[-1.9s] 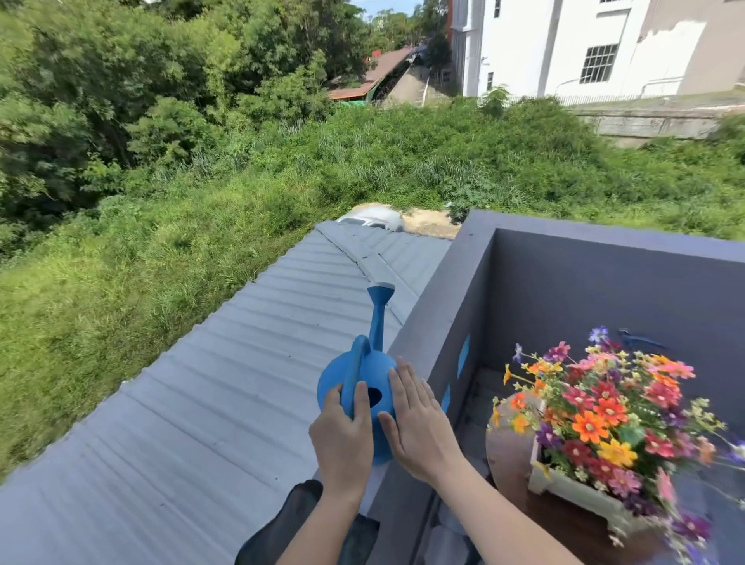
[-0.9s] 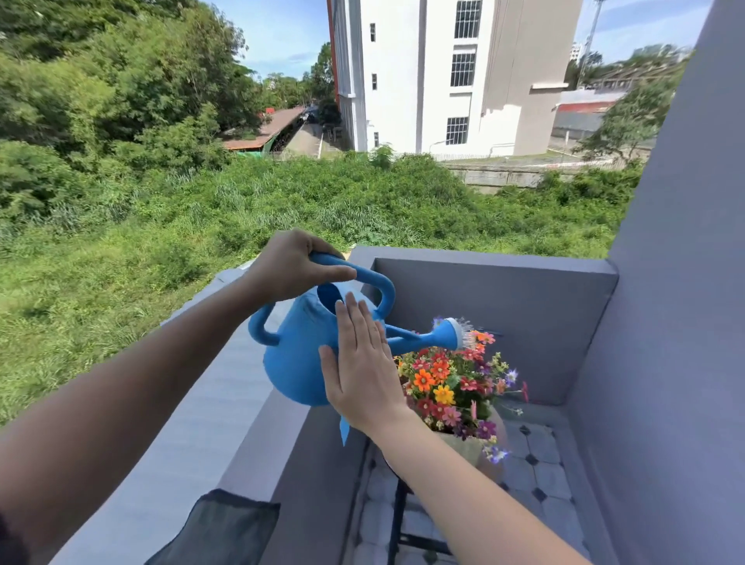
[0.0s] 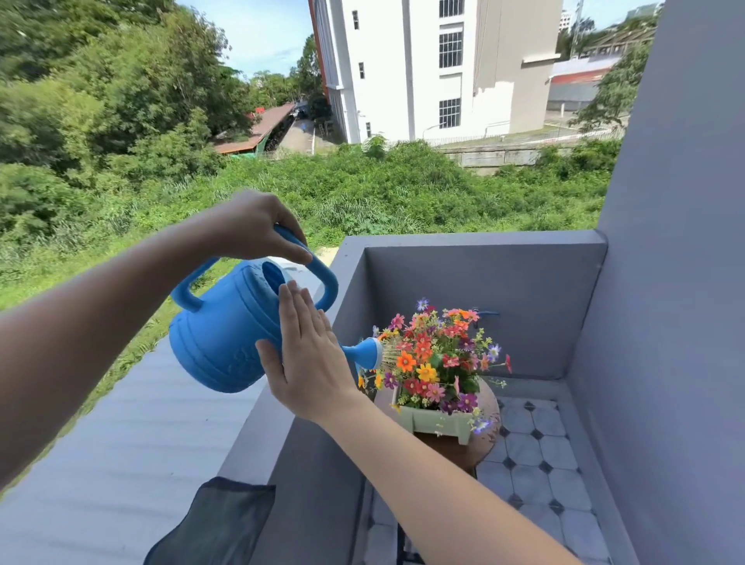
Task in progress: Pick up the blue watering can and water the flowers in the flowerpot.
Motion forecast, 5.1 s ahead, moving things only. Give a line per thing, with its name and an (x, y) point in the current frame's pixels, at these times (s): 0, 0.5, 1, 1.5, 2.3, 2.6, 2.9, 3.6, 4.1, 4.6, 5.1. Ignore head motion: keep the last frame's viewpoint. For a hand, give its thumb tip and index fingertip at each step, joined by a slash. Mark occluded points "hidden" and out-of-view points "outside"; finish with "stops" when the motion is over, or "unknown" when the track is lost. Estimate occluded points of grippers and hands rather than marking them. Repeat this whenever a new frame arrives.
blue watering can: (239, 326) (261, 323) (233, 340) (261, 342) (253, 343) (263, 356) (273, 344) (261, 362) (233, 372) (241, 320) (243, 333)
left hand: (317, 260)/(308, 253) (328, 243)/(318, 235) (324, 266)/(312, 258) (336, 249)/(322, 244) (326, 244)/(307, 241) (337, 253)/(322, 253) (343, 239)/(327, 239) (334, 261)/(321, 263) (324, 275)/(313, 276) (308, 223)/(292, 224) (320, 242)/(309, 242)
right hand: (261, 337)/(286, 283) (278, 363)/(322, 300) (259, 397)/(304, 327) (251, 395)/(285, 323) (255, 379)/(288, 312) (267, 371)/(312, 313) (278, 352)/(318, 301) (254, 384)/(294, 314) (223, 403)/(272, 324) (238, 340)/(271, 269) (242, 346)/(286, 280)

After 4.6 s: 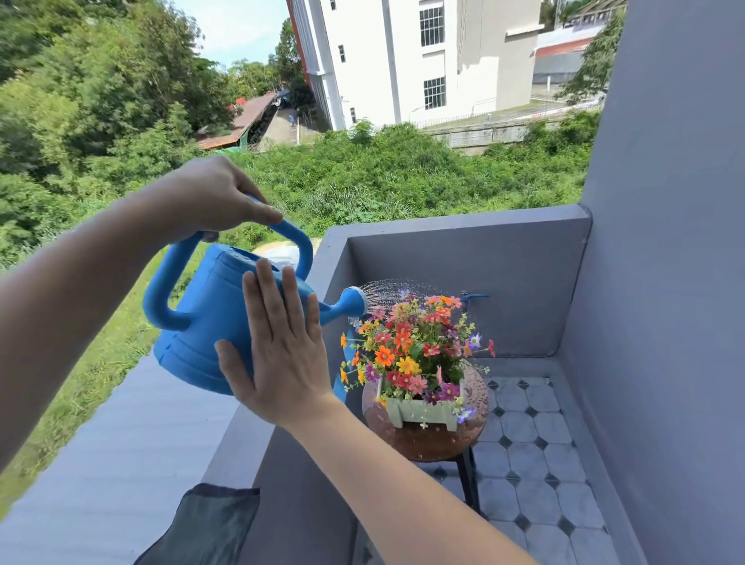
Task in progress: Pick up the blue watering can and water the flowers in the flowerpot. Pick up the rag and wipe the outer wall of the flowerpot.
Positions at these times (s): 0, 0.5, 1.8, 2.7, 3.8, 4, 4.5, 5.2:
blue watering can: (227, 320) (228, 334) (221, 332) (221, 348) (277, 362) (279, 371) (281, 375) (279, 377)
dark rag with yellow underside: (207, 527) (207, 527) (207, 527) (207, 527) (207, 527) (207, 527) (207, 527) (234, 545)
left hand: (288, 217)/(272, 220) (302, 236)/(291, 237) (309, 229)/(298, 230) (272, 238)/(270, 242) (246, 346)/(243, 343) (253, 362)/(248, 360) (244, 374)/(247, 371) (235, 517)/(222, 540)
right hand: (225, 340)/(253, 267) (229, 345)/(268, 277) (226, 346)/(261, 270) (208, 358)/(234, 285) (268, 380)/(279, 343) (278, 389)/(282, 356) (282, 394)/(291, 360) (264, 503)/(279, 472)

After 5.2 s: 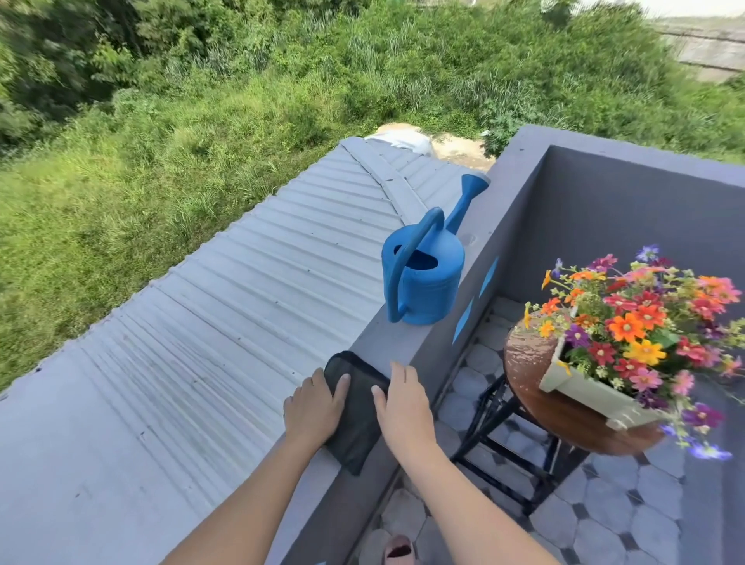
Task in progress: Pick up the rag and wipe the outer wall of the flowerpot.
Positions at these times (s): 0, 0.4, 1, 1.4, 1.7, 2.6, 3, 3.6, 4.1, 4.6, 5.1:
dark rag with yellow underside: (355, 408) (344, 409) (422, 368) (540, 390) (564, 369) (621, 350) (633, 337) (631, 343) (634, 372) (723, 326) (650, 314)
white flowerpot with colorful flowers: (619, 359) (619, 359) (619, 359) (619, 359) (619, 359) (650, 333) (659, 329) (673, 327) (681, 319) (685, 311) (686, 311)
left hand: (344, 373)/(325, 383) (345, 370)/(323, 386) (409, 337)/(411, 338) (507, 358)/(495, 357) (523, 344)/(519, 341) (561, 318)/(571, 329) (586, 342)/(581, 317) (572, 362)/(591, 340) (595, 377)/(612, 374) (628, 320)/(657, 317) (593, 319)/(581, 295)
right hand: (376, 378)/(394, 356) (374, 376)/(385, 372) (454, 353)/(455, 356) (600, 447)/(587, 446) (627, 417)/(644, 403) (624, 365)/(634, 371) (652, 358)/(659, 357) (668, 355)/(682, 346) (681, 351)/(687, 341) (673, 347)/(696, 341) (682, 346)/(690, 338)

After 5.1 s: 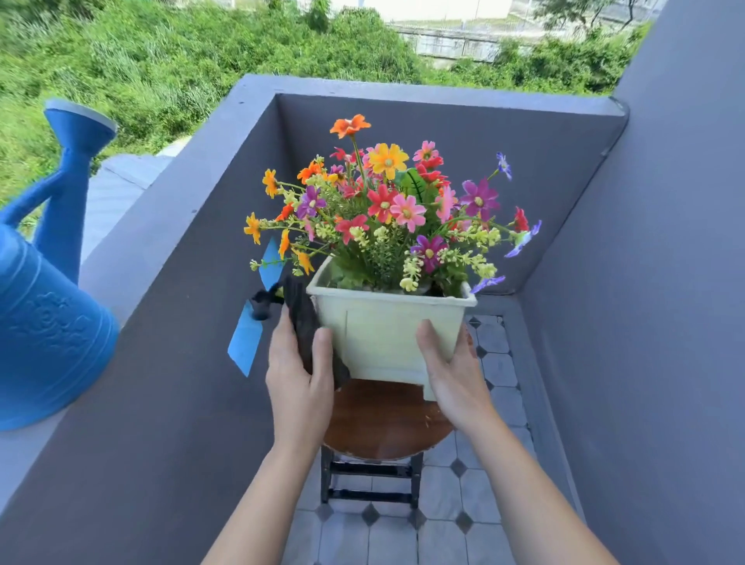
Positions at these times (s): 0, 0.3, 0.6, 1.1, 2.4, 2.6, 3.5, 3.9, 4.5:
dark rag with yellow underside: (305, 326) (313, 345) (345, 353) (380, 343) (391, 342) (343, 303) (395, 348) (433, 369) (324, 364)
white flowerpot with colorful flowers: (392, 282) (394, 290) (421, 292) (432, 292) (438, 294) (438, 300) (424, 299) (420, 300) (415, 306)
left hand: (321, 325)/(300, 294) (340, 333)/(328, 333) (370, 352)/(358, 331) (363, 323)/(356, 282) (399, 363)/(391, 315) (344, 306)/(342, 273) (394, 370)/(389, 330) (415, 384)/(424, 347) (338, 276)/(347, 301)
right hand: (422, 322)/(440, 299) (434, 308)/(442, 301) (453, 296)/(469, 313) (466, 300)/(474, 313) (479, 299)/(456, 318) (489, 309)/(460, 335) (491, 301)/(451, 325) (475, 292)/(438, 321) (491, 283)/(462, 321)

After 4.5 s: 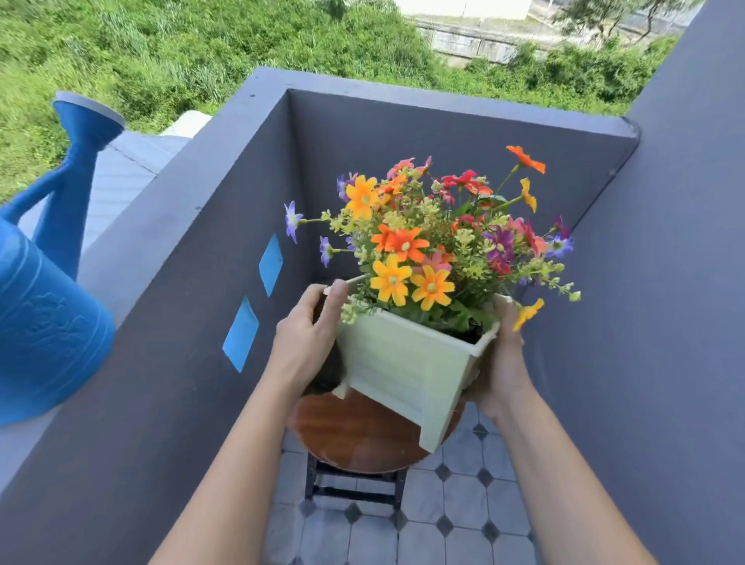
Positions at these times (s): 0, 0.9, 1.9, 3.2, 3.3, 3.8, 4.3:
dark rag with yellow underside: (327, 367) (363, 369) (402, 354) (425, 286) (405, 293) (360, 316) (356, 412)
white flowerpot with colorful flowers: (419, 312) (449, 311) (447, 285) (515, 263) (521, 260) (545, 264) (554, 271)
left hand: (348, 281)/(354, 305) (374, 281)/(357, 308) (403, 308)/(399, 309) (413, 309)/(412, 268) (412, 312)/(404, 273) (351, 354)/(370, 329) (385, 402)/(341, 375)
right hand: (497, 296)/(464, 330) (486, 387)/(510, 377) (480, 298)/(539, 309) (554, 288)/(530, 298) (555, 292)/(545, 303) (597, 294)/(557, 298) (596, 294)/(575, 304)

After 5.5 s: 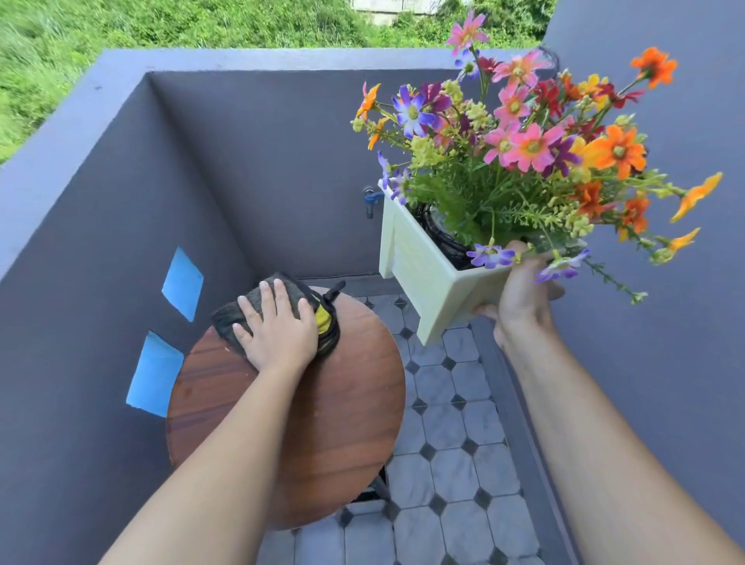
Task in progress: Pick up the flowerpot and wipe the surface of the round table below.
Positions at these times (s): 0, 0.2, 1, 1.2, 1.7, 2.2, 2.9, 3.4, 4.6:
dark rag with yellow underside: (285, 320) (250, 341) (257, 466) (272, 474) (278, 500) (251, 421) (322, 462) (220, 424) (256, 348)
white flowerpot with colorful flowers: (489, 227) (477, 226) (458, 223) (463, 220) (475, 213) (490, 202) (492, 208) (506, 208) (527, 216)
left hand: (301, 301)/(274, 282) (264, 320)/(232, 305) (289, 464)/(235, 455) (272, 467)/(231, 451) (253, 490)/(252, 533) (292, 451)/(268, 454) (364, 469)/(357, 426) (223, 433)/(216, 401) (280, 326)/(269, 305)
right hand: (534, 248)/(517, 261) (520, 241)/(515, 260) (491, 235)/(527, 250) (501, 235)/(532, 253) (522, 233)/(525, 252) (554, 229)/(534, 249) (540, 224)/(540, 239) (554, 223)/(546, 239) (573, 225)/(565, 236)

